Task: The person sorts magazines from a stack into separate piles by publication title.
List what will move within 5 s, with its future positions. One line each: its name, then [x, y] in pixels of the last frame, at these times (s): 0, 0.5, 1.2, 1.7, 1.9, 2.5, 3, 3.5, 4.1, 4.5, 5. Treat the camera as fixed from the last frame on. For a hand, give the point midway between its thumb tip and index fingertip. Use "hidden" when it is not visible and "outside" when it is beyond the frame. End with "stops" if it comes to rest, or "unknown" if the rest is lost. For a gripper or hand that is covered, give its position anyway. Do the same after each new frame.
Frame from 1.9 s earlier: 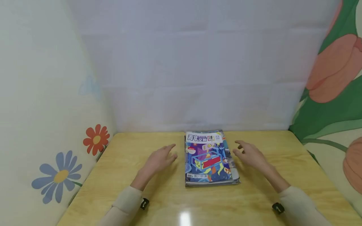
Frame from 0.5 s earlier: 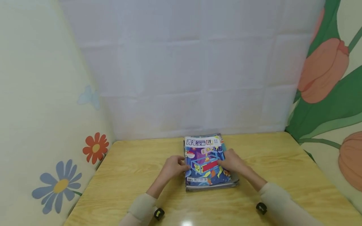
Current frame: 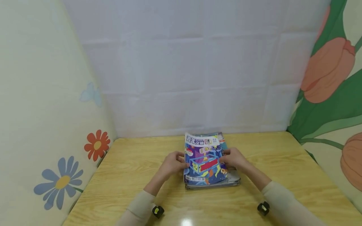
purple illustrated Youth Digest magazine: [205, 159] [204, 160] [203, 154] [214, 146] [219, 142] [237, 144] [254, 146] [260, 149] [259, 153] [258, 154] [257, 150]
left hand: [176, 159] [177, 159] [173, 153] [184, 145] [188, 142] [208, 142] [222, 144] [230, 148] [229, 150] [231, 147] [219, 147]
right hand: [209, 156] [208, 156] [209, 149] [220, 144] [225, 142] [244, 141] [259, 141] [265, 147] [263, 149] [261, 146] [246, 144]

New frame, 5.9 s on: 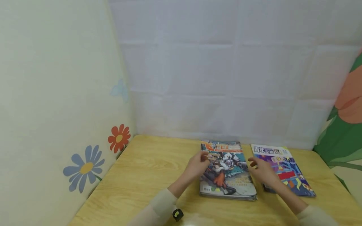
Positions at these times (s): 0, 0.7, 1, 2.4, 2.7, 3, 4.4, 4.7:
comic magazine with orange FEI title: [226, 168] [226, 168] [225, 168] [214, 163] [201, 162] [189, 160] [167, 161] [166, 161]
left hand: [197, 156] [190, 159] [190, 159] [180, 154] [170, 154] [159, 150] [138, 151] [137, 151]
right hand: [235, 164] [233, 169] [233, 168] [224, 161] [212, 161] [198, 159] [174, 163] [175, 163]

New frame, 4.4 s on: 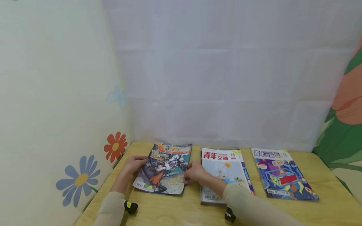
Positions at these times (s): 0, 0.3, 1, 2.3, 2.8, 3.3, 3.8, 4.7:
white Youth Digest magazine with red title: [225, 175] [225, 175] [225, 175] [224, 173] [224, 174] [225, 173] [227, 173] [229, 161]
left hand: [136, 159] [134, 159] [147, 156] [189, 165] [190, 167] [190, 166] [195, 165] [197, 156]
right hand: [174, 170] [175, 171] [196, 162] [231, 170] [231, 174] [230, 174] [230, 174] [233, 160]

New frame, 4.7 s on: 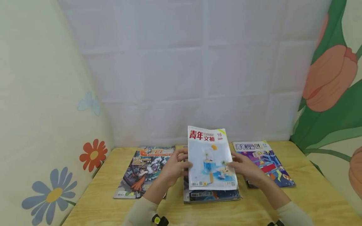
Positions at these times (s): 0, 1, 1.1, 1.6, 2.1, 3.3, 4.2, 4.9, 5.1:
white Youth Digest magazine with red title: [210, 158] [247, 157] [250, 156] [260, 159] stops
left hand: [179, 156] [215, 157] [218, 157] [230, 161] [231, 164] [204, 155] [184, 162] stops
right hand: [215, 157] [255, 159] [257, 159] [266, 159] [265, 158] [234, 157] [221, 167] [218, 173] [218, 173]

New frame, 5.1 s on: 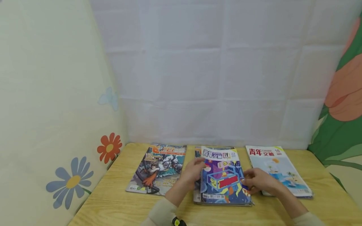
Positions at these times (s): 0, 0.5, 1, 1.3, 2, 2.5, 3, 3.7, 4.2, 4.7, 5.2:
purple illustrated Youth Digest magazine: [224, 175] [227, 176] [231, 176] [233, 176] [257, 172] [273, 170] [277, 168] stops
left hand: [193, 161] [193, 166] [197, 167] [200, 166] [221, 161] [236, 160] [241, 161] [238, 158] [229, 155] [211, 158] [193, 160]
right hand: [229, 177] [233, 175] [238, 174] [241, 173] [264, 170] [281, 168] [285, 165] [287, 165] [275, 160] [247, 164] [231, 169]

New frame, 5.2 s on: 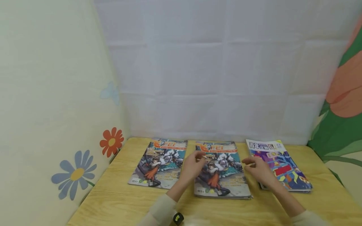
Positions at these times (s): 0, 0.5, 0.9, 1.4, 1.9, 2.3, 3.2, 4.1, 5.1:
comic magazine with orange FEI title: [220, 168] [220, 168] [220, 168] [220, 168] [220, 167] [219, 167] [200, 161] [167, 160] [160, 162]
left hand: [193, 155] [183, 158] [185, 163] [186, 163] [186, 162] [186, 162] [166, 157] [137, 155] [129, 156]
right hand: [230, 163] [231, 166] [230, 173] [229, 173] [229, 168] [228, 169] [211, 167] [177, 167] [168, 172]

